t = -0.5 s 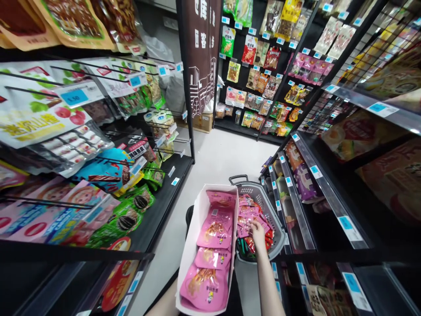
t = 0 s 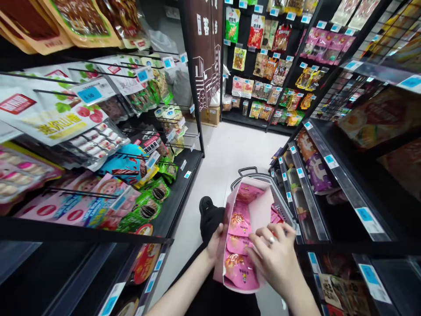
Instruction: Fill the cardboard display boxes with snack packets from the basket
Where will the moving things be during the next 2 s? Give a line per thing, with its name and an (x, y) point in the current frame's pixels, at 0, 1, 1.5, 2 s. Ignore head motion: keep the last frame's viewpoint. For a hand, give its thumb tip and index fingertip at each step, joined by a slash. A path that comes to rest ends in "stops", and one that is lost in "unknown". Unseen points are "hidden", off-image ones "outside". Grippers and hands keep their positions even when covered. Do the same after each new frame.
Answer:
white and pink cardboard display box: (246, 233) (243, 238) (217, 232) (237, 226)
pink snack packet: (241, 245) (397, 291) (273, 225) (265, 224)
right hand: (250, 241)/(250, 237) (330, 236)/(340, 243) (278, 224)/(274, 228) (234, 290)/(266, 246)

